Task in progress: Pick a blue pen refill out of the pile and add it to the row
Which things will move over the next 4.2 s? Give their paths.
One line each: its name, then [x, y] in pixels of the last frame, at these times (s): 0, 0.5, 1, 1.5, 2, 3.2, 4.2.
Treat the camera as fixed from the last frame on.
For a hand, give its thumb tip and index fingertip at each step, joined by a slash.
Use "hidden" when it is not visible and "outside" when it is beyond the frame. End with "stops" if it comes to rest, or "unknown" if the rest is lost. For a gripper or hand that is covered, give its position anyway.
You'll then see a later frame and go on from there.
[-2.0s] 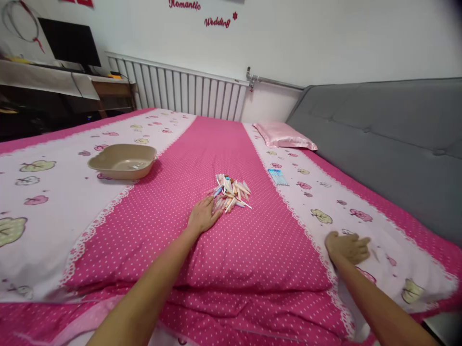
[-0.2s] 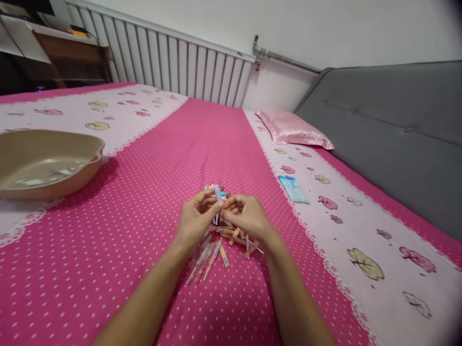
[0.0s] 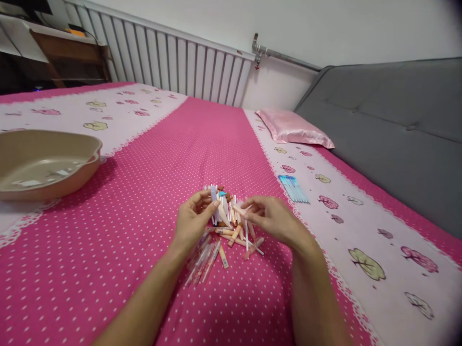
pale blue pen barrel: [214, 197] [211, 197] [213, 198] [213, 201] [215, 203] [187, 187] [204, 193]
white pen refill: hidden [244, 240] [235, 211] [256, 189] [245, 186] hidden hidden
translucent blue pen cap: hidden hidden hidden [200, 211] [200, 211] [200, 211] [229, 180]
left hand: [222, 201]/[219, 192] [218, 200]/[214, 193] [215, 203]/[217, 196] [214, 205]/[218, 196] [214, 207]/[221, 199] [190, 192]/[193, 187] [200, 198]/[205, 193]
right hand: [243, 215]/[239, 210] [247, 236]/[241, 234] [238, 209]/[231, 201] [241, 180]/[226, 185] [232, 186]/[233, 179] [219, 211]/[206, 208] [240, 188]/[235, 188]

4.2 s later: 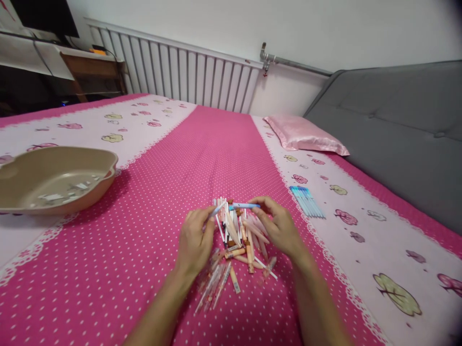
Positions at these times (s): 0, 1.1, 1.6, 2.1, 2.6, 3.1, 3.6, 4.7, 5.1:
pale blue pen barrel: [216, 210] [224, 217] [228, 220] [234, 227] [232, 251] [234, 254] [234, 255] [234, 259] [235, 260]
translucent blue pen cap: [245, 206] [247, 210] [248, 209] [249, 205] [249, 212] stops
left hand: [212, 216]/[217, 209] [219, 221]/[226, 213] [227, 225]/[234, 217] [238, 231]/[240, 223] [238, 235]/[247, 237] [239, 236]/[248, 240] [240, 237]/[248, 240] [239, 239]/[250, 245] [240, 241]/[251, 247]
right hand: [254, 207]/[248, 206] [253, 210]/[247, 207] [245, 212]/[242, 203] [242, 213]/[237, 212] [245, 221]/[237, 218] [244, 223]/[234, 219] [243, 223]/[234, 221] [244, 226]/[236, 226] [243, 226]/[233, 228]

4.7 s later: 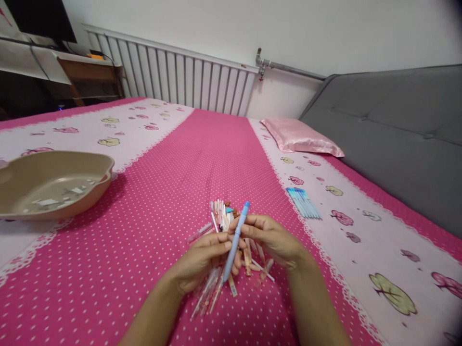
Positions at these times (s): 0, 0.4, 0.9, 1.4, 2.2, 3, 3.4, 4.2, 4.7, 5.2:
pale blue pen barrel: [230, 261] [231, 263] [231, 256] [230, 257] [232, 260] [232, 260] [233, 261] [231, 262] [232, 261] [225, 248]
translucent blue pen cap: [243, 217] [241, 217] [240, 213] [243, 215] [242, 217] [240, 216] [241, 217] [244, 220] [238, 218] [231, 210]
left hand: [235, 242]/[246, 248] [236, 243]/[247, 250] [238, 243]/[243, 240] [239, 242]/[243, 240] [238, 244]/[244, 244] [237, 242]/[245, 247] [238, 245]/[245, 242] [239, 247]/[241, 245] [240, 250]/[244, 239] [237, 235]/[227, 235]
right hand: [239, 229]/[232, 229] [239, 229]/[229, 231] [237, 227]/[234, 226] [239, 225]/[235, 227] [238, 228]/[234, 230] [239, 228]/[229, 210] [234, 230]/[230, 212] [233, 233]/[230, 216] [235, 237]/[225, 218] [231, 219]/[227, 207]

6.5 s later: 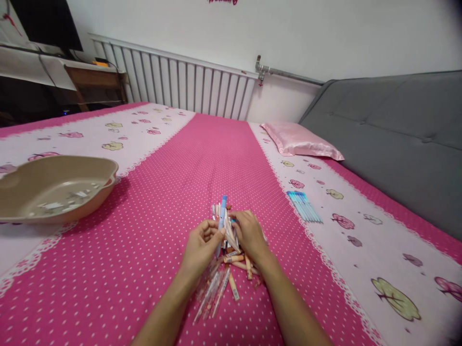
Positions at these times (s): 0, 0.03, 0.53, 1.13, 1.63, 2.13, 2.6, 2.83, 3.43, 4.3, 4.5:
pale blue pen barrel: [219, 242] [219, 242] [219, 242] [224, 236] [228, 238] [228, 237] [224, 231] [220, 235] [215, 226] [320, 198] [332, 207]
translucent blue pen cap: [223, 210] [223, 210] [224, 211] [232, 213] [243, 219] [241, 219] [230, 208] [217, 204] [206, 198] [321, 179] [332, 191]
small turquoise pen topper: hidden hidden hidden [252, 203] [254, 204] [248, 207] [233, 196] [215, 187] [200, 182] [322, 167] [332, 180]
left hand: [230, 229]/[224, 228] [230, 229]/[224, 228] [230, 229]/[224, 229] [233, 234]/[230, 233] [235, 239]/[234, 239] [235, 239]/[235, 238] [233, 232]/[230, 232] [224, 224]/[225, 221] [216, 219]/[215, 216] [215, 217]/[210, 212] [215, 217]/[209, 213]
right hand: [235, 222]/[227, 217] [235, 222]/[227, 217] [238, 227]/[228, 224] [255, 203]/[255, 199] [255, 204]/[255, 198] [250, 208]/[249, 202] [241, 216]/[240, 206] [221, 242]/[221, 232] [215, 237]/[219, 235] [318, 207]/[317, 205] [332, 215]/[333, 215]

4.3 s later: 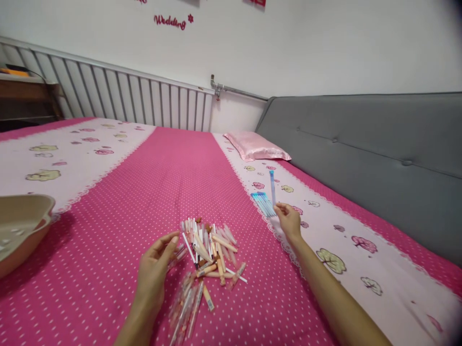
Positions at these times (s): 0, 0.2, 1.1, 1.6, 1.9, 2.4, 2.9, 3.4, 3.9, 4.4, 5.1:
pale blue pen barrel: [274, 199] [286, 204] [278, 209] [277, 208] [276, 208] hidden hidden hidden hidden hidden hidden
translucent blue pen cap: [272, 183] [283, 191] [272, 200] [271, 199] [269, 199] hidden hidden hidden hidden hidden hidden
small turquoise pen topper: [271, 173] [282, 182] [268, 194] [267, 194] [266, 193] hidden hidden hidden hidden hidden hidden
left hand: [182, 238]/[178, 234] [181, 239]/[177, 235] [179, 239]/[175, 236] [178, 240]/[175, 237] [178, 240]/[175, 238] [165, 265]/[159, 252] outside outside outside outside/[71, 309] outside/[54, 324]
right hand: [274, 206]/[274, 205] [287, 210]/[288, 210] [281, 211]/[284, 211] [280, 211]/[283, 210] [283, 212]/[285, 214] [373, 300]/[375, 288] [385, 333]/[392, 319] [377, 329]/[386, 314] [352, 285]/[364, 282] [336, 277]/[345, 275] [340, 280]/[347, 277]

